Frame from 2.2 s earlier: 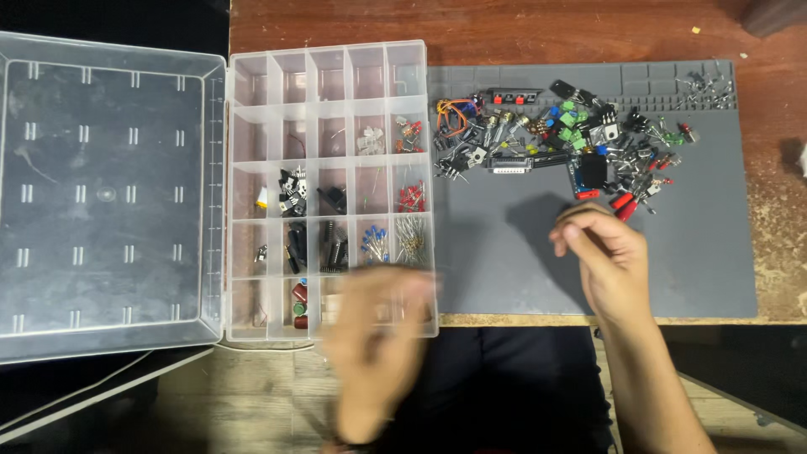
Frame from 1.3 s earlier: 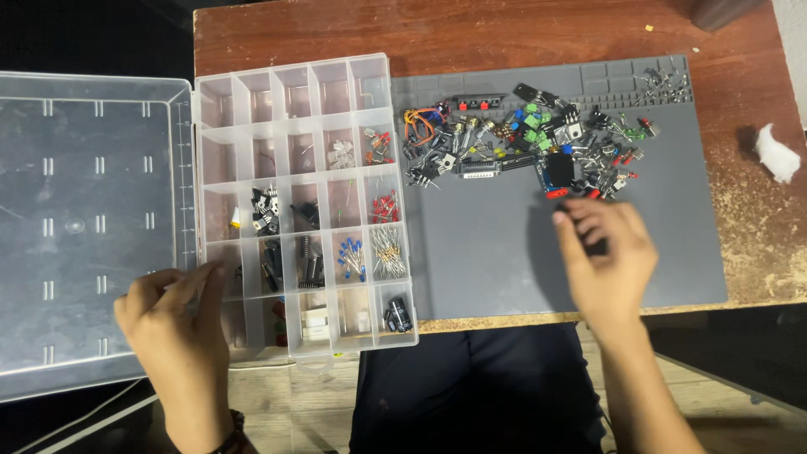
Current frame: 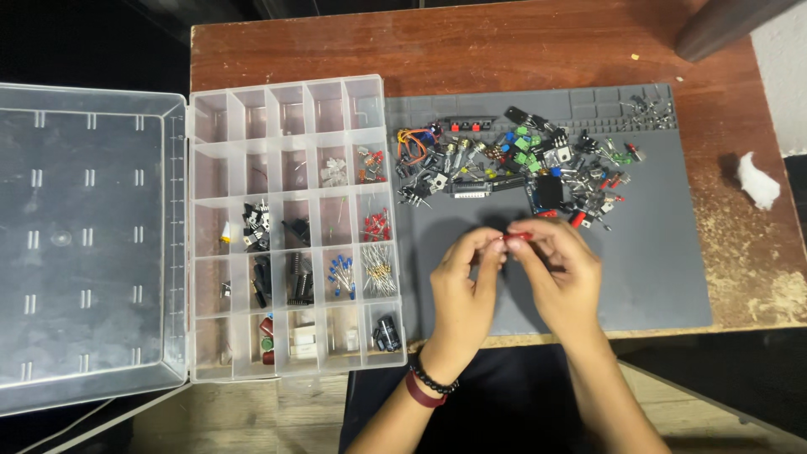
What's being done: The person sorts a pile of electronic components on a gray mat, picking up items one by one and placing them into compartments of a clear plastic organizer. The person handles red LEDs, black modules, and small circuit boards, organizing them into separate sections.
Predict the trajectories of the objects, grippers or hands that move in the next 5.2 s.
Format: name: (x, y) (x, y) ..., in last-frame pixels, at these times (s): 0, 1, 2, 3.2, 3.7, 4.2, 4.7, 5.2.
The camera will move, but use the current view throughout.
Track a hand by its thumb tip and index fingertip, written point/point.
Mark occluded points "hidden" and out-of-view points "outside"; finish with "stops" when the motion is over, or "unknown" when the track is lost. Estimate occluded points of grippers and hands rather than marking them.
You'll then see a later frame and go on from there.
slim red banana plug with metal tip: (517, 237) (519, 245) (523, 247) (515, 250) (513, 252) (526, 250) (521, 253) (516, 254)
right hand: (514, 247)/(517, 234) (511, 260)/(521, 240) (512, 256)/(517, 248) (505, 256)/(511, 250) (511, 257)/(514, 253) (519, 254)/(523, 249) (505, 258)/(514, 250) (510, 258)/(515, 256)

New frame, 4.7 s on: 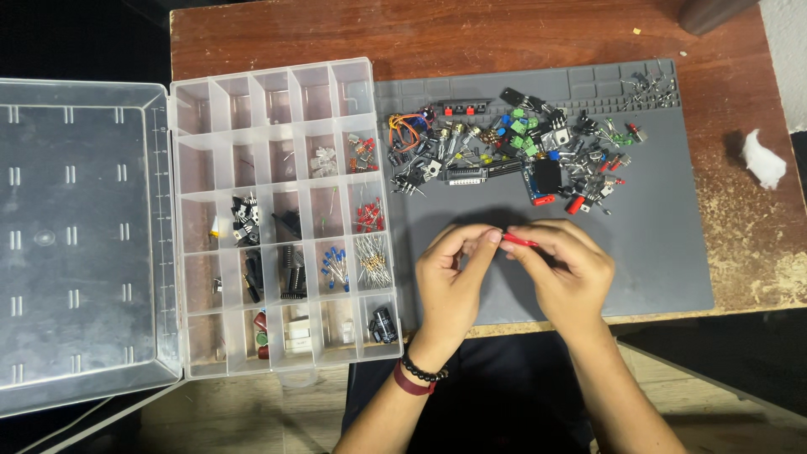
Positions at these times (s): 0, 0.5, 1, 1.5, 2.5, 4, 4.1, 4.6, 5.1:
slim red banana plug with metal tip: (518, 241) (513, 242) (528, 235) (540, 227) (184, 168) (215, 185) stops
bright red plastic connector: (543, 201) (543, 201) (543, 201) (543, 201) (543, 201) (543, 201) (543, 201) (537, 202) (484, 221)
left hand: (498, 239)/(499, 236) (496, 239)/(500, 239) (488, 235)/(497, 231) (496, 236)/(499, 237) (496, 265)/(500, 263) (501, 248)/(466, 287) (500, 246)/(479, 287) (507, 244)/(500, 241) (486, 237)/(486, 212)
right hand: (502, 247)/(511, 238) (507, 247)/(511, 245) (523, 237)/(529, 237) (527, 231)/(536, 224) (188, 173)/(184, 181) (576, 224)/(577, 215) (554, 225)/(552, 212) (543, 217)/(540, 210) (493, 227)/(494, 219)

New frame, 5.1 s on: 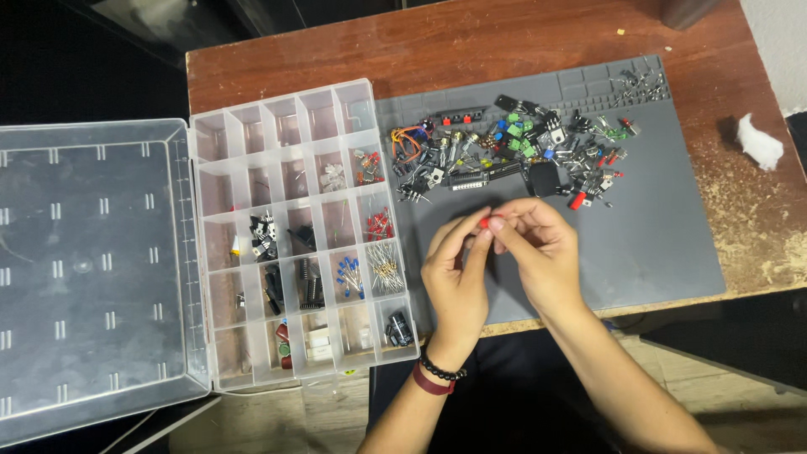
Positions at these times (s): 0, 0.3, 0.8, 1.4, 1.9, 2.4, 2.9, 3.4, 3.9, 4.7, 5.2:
bright red plastic connector: (487, 222) (494, 222) (494, 224) (498, 228) (505, 227) (514, 227) (509, 231) (506, 227) (500, 234) (503, 229) (507, 232)
left hand: (489, 235)/(486, 212) (492, 234)/(488, 222) (488, 233)/(489, 219) (492, 235)/(497, 222) (503, 237)/(499, 225) (490, 234)/(493, 245) (492, 236)/(491, 221) (497, 237)/(499, 228) (491, 235)/(486, 227) (499, 238)/(495, 228) (514, 248)/(503, 230)
right hand: (496, 226)/(496, 218) (499, 230)/(504, 208) (502, 231)/(505, 232) (509, 236)/(512, 235) (522, 229)/(515, 224) (521, 233)/(513, 221) (511, 239)/(526, 243) (515, 231)/(526, 229) (505, 237)/(497, 226) (508, 239)/(516, 235) (517, 233)/(526, 233)

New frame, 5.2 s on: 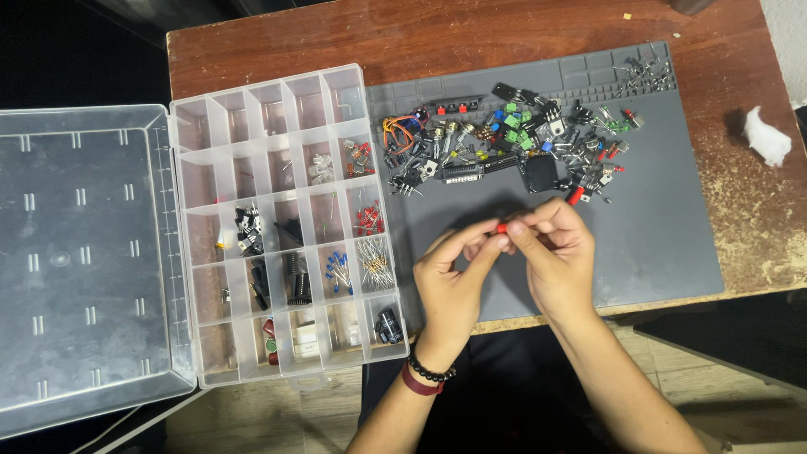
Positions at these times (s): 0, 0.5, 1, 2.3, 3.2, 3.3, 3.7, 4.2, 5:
bright red plastic connector: (502, 228) (499, 233) (511, 220) (509, 233) (497, 226) (497, 226) (502, 227) (484, 191) (307, 194)
left hand: (508, 246)/(498, 228) (494, 237)/(492, 235) (506, 244)/(503, 228) (506, 242)/(504, 232) (490, 234)/(488, 224) (489, 234)/(487, 223) (455, 230)/(468, 221) (442, 235)/(455, 226) (446, 241)/(433, 217)
right hand: (513, 230)/(521, 230) (497, 245)/(503, 235) (518, 223)/(514, 208) (524, 221)/(515, 235) (493, 240)/(504, 217) (491, 242)/(501, 218) (496, 239)/(506, 224) (471, 212)/(485, 212) (175, 214)/(165, 210)

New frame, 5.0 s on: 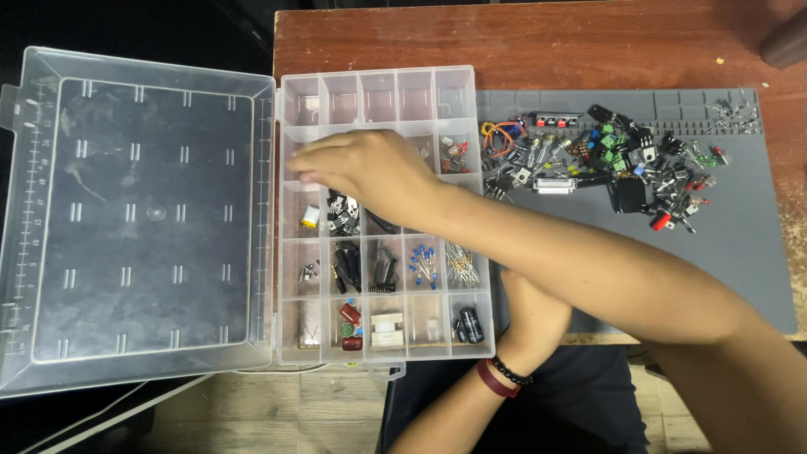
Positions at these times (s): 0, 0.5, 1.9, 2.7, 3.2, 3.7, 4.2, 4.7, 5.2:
bright red plastic connector: (399, 184) (301, 174) stops
red cylindrical plastic connector: (661, 221) (661, 221) (677, 220) (597, 232) (603, 235) (593, 236) (592, 238) (590, 232) (606, 223)
left hand: (557, 245)/(545, 220) (565, 249)/(558, 223) (602, 249)/(613, 245) (612, 253)/(624, 217) (607, 251)/(625, 220) (609, 248)/(604, 241) (595, 242)/(598, 227) (596, 242)/(589, 230) (613, 251)/(625, 226)
right hand: (305, 181)/(291, 176) (299, 190)/(286, 152) (687, 230)/(693, 221) (607, 245)/(618, 221) (598, 246)/(608, 229) (600, 244)/(613, 244) (605, 242)/(612, 230) (602, 240)/(607, 227) (619, 240)/(621, 212)

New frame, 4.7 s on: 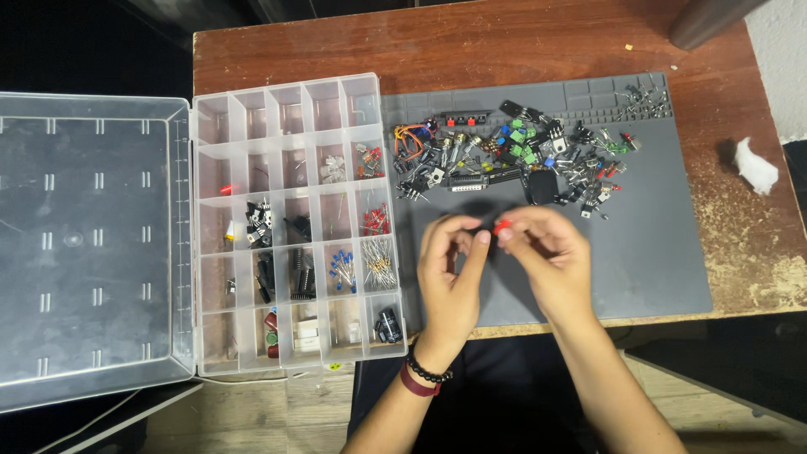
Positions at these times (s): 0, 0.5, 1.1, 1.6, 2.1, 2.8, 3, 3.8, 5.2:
red cylindrical plastic connector: (502, 227) (513, 218) (498, 230) (500, 229) (500, 235) (509, 228) (506, 228) (504, 231) (485, 223)
left hand: (484, 239)/(478, 228) (503, 247)/(507, 222) (499, 242)/(495, 223) (499, 243)/(492, 216) (492, 240)/(492, 229) (500, 243)/(494, 227) (504, 246)/(500, 228) (496, 241)/(494, 234) (456, 237)/(478, 242)
right hand: (503, 236)/(506, 222) (521, 234)/(522, 207) (505, 236)/(504, 231) (513, 234)/(515, 228) (510, 239)/(510, 227) (525, 233)/(523, 225) (518, 237)/(522, 236) (508, 241)/(511, 228) (491, 235)/(494, 225)

